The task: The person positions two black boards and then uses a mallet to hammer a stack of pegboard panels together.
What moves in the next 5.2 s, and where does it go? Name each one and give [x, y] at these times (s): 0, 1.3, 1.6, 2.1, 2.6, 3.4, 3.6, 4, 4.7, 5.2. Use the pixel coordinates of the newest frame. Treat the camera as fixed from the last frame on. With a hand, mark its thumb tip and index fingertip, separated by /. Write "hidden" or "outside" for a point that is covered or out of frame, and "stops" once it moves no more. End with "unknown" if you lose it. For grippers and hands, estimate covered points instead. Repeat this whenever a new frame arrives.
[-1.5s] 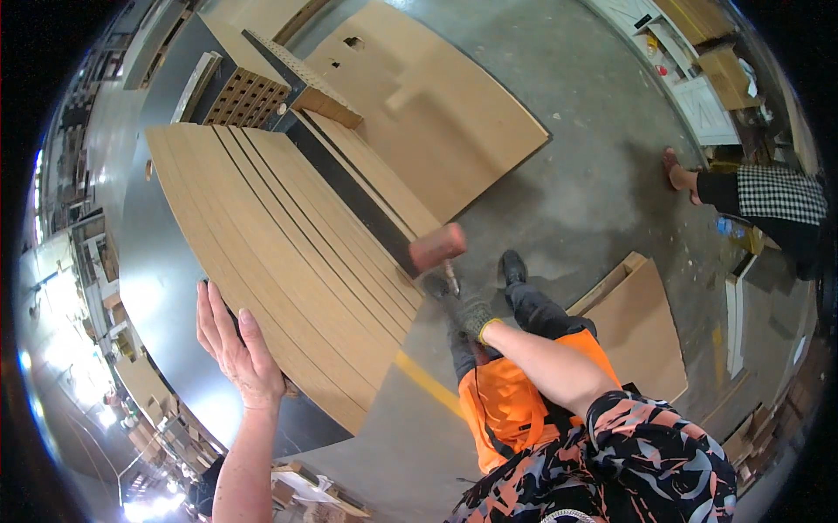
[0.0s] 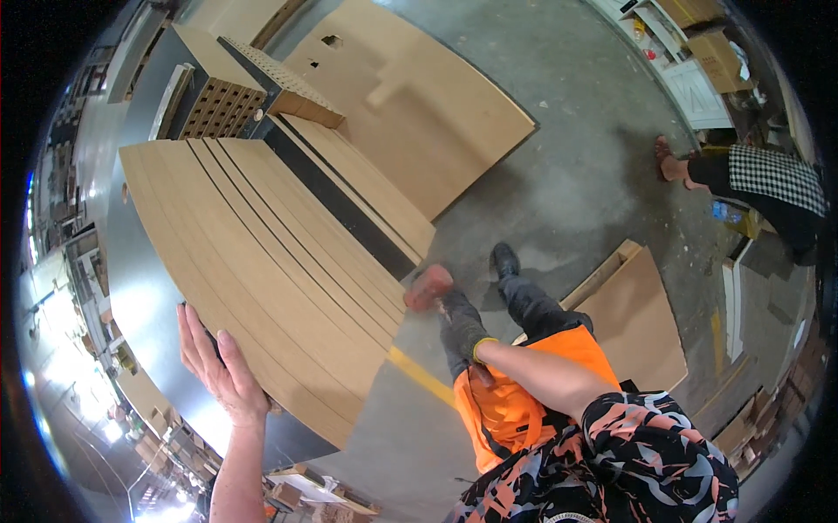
red rubber mallet: [431, 290] [432, 284] [427, 286] [420, 283] [405, 289] [398, 276] [372, 283] [356, 252] [335, 235] [343, 214]
right hand: [447, 306]/[447, 292] [439, 322]/[440, 305] [448, 322]/[450, 306] [433, 334]/[436, 309] [430, 328]/[432, 308] [419, 331]/[426, 310] [405, 324]/[413, 305] [384, 299]/[394, 282] [369, 299]/[377, 281] [357, 280]/[370, 264]

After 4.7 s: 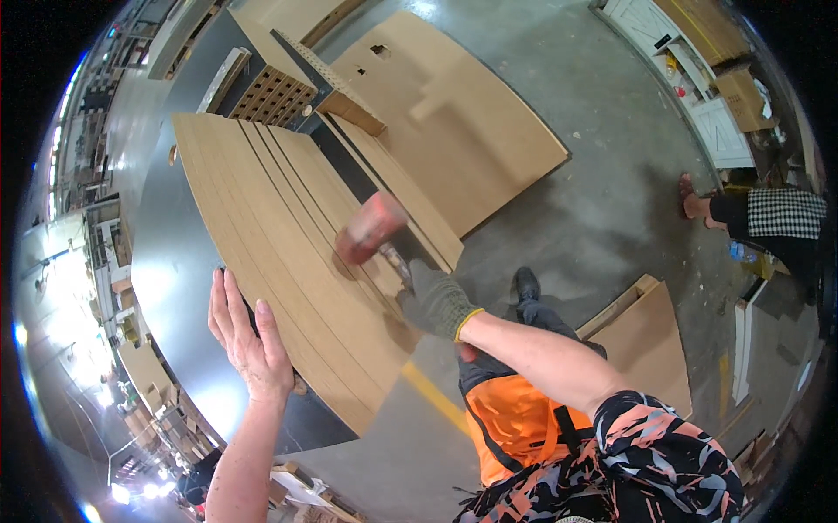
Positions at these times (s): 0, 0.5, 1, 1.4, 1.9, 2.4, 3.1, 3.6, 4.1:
red rubber mallet: [376, 234] [387, 215] [372, 231] [383, 243] [384, 242] [358, 280] [404, 261] [442, 261] [447, 294]
right hand: [401, 300]/[411, 284] [392, 280]/[405, 267] [392, 270]/[403, 253] [404, 283]/[413, 266] [405, 317]/[417, 297] [403, 336]/[411, 313] [428, 300]/[438, 280] [450, 307]/[454, 290] [468, 338]/[467, 320]

